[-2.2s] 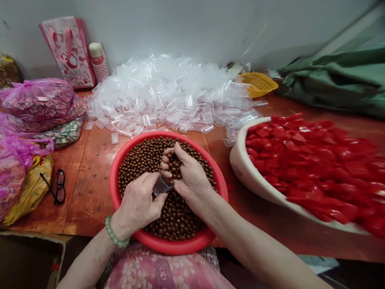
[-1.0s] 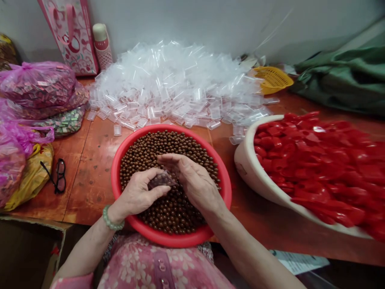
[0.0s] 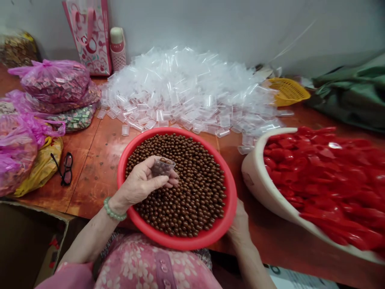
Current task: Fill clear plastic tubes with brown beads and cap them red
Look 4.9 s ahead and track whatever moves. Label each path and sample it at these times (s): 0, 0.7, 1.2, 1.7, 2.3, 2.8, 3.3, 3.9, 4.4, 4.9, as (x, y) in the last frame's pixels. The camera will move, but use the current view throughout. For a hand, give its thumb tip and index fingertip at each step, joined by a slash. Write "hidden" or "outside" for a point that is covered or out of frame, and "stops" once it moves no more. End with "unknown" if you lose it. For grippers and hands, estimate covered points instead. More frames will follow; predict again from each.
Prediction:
clear plastic tube: (162, 167) (160, 174) (152, 173) (157, 175) (164, 181) (166, 186) (163, 180) stops
red plastic cap: hidden (182, 182) (168, 181) (172, 191) (188, 198) (175, 175) (190, 181) (191, 182) (174, 169) (170, 170)
left hand: (174, 180)/(172, 168) (179, 186)/(170, 177) (171, 178)/(162, 179) (174, 184)/(170, 182) (181, 190)/(177, 187) (182, 195)/(176, 192) (178, 187)/(172, 187) (176, 192)/(177, 187) (174, 195)/(174, 182) (180, 193)/(174, 186)
right hand: (214, 198)/(217, 203) (200, 182)/(200, 171) (173, 189)/(169, 181) (179, 199)/(172, 195) (181, 206)/(186, 196) (174, 177)/(170, 166) (187, 184)/(184, 175) (190, 185)/(186, 176) (172, 169)/(170, 161) (168, 172)/(165, 164)

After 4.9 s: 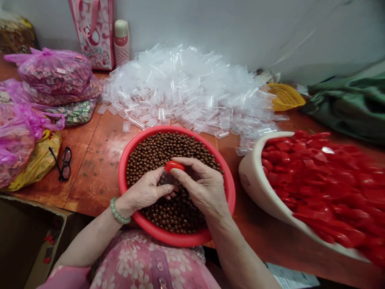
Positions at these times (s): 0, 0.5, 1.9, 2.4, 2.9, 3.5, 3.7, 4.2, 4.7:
clear plastic tube: (168, 178) (167, 177) (164, 180) (163, 184) (156, 203) hidden hidden hidden hidden
red plastic cap: (174, 167) (177, 166) (169, 167) (166, 171) (156, 188) hidden hidden hidden hidden
black eyeglasses: (64, 163) (64, 163) (64, 163) (64, 163) (64, 163) (64, 163) (62, 165) (85, 165) (111, 174)
left hand: (185, 190)/(178, 184) (180, 186)/(175, 182) (155, 156)/(176, 179) (160, 159)/(172, 184) unknown
right hand: (172, 169)/(170, 161) (174, 168)/(174, 162) (154, 188)/(165, 159) (154, 188)/(160, 163) (149, 200)/(150, 179) (148, 195)/(146, 188) (150, 195)/(148, 190) (121, 197)/(118, 197) (136, 175)/(133, 180)

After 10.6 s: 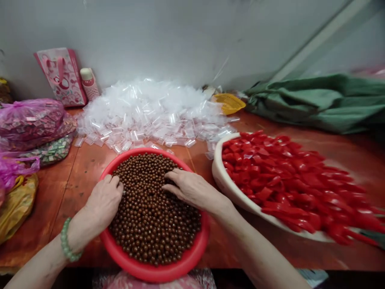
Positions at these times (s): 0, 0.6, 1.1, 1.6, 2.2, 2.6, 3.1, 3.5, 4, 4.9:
clear plastic tube: (130, 191) (130, 195) (132, 186) (131, 190) (134, 190) (136, 190) (141, 195) (129, 188) (146, 200) (145, 199)
clear plastic tube: hidden hidden (191, 146) (181, 158) (166, 175) (155, 188) (163, 187) stops
left hand: (115, 193)/(121, 193) (134, 197)/(138, 196) (138, 197)/(140, 191) (128, 194)/(133, 192) (128, 199)/(133, 202) (138, 196)/(141, 195) (145, 199)/(149, 193) (140, 198)/(137, 188) (156, 208)/(151, 196) (159, 202)/(158, 199)
right hand: (165, 181)/(167, 181) (170, 144)/(173, 140) (183, 148)/(185, 145) (182, 189)/(181, 193) (158, 193)/(151, 193) (150, 195)/(151, 189) (159, 190)/(159, 188) (210, 190)/(203, 185) (279, 206)/(270, 208) (155, 188)/(144, 187)

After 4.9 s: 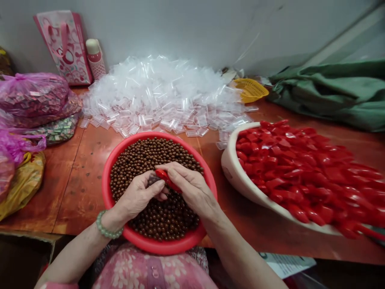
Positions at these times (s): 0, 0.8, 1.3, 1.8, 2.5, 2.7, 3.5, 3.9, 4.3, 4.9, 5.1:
red plastic cap: (164, 176) (172, 168) (184, 175) (176, 173) (174, 178) (172, 173) (154, 176) (154, 175) (151, 172) (153, 172) (154, 173)
left hand: (171, 183)/(167, 182) (164, 178)/(162, 178) (171, 192)/(163, 182) (169, 190)/(159, 182) (164, 191)/(163, 187) (166, 192)/(164, 188) (162, 190)/(162, 187) (167, 192)/(164, 189) (157, 185)/(157, 191) (160, 186)/(158, 190) (166, 189)/(160, 191)
right hand: (166, 170)/(154, 169) (172, 165)/(170, 155) (181, 177)/(185, 175) (173, 179)/(164, 171) (175, 182)/(173, 171) (173, 178)/(170, 166) (158, 180)/(151, 170) (158, 179)/(153, 171) (146, 194)/(149, 165) (148, 202)/(152, 167) (157, 174)/(159, 173)

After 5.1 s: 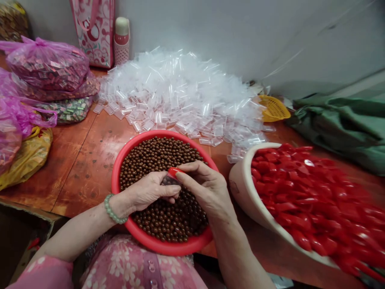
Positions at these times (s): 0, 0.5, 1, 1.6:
clear plastic tube: (170, 181) (168, 180) (168, 176) (161, 184)
red plastic cap: (174, 173) (172, 173) (170, 166) (164, 171)
left hand: (191, 192)/(178, 192) (188, 187)/(180, 186) (182, 178)/(176, 186) (163, 157)/(171, 173)
right hand: (178, 174)/(179, 173) (178, 174)/(176, 173) (164, 185)/(171, 162) (154, 189)/(162, 159)

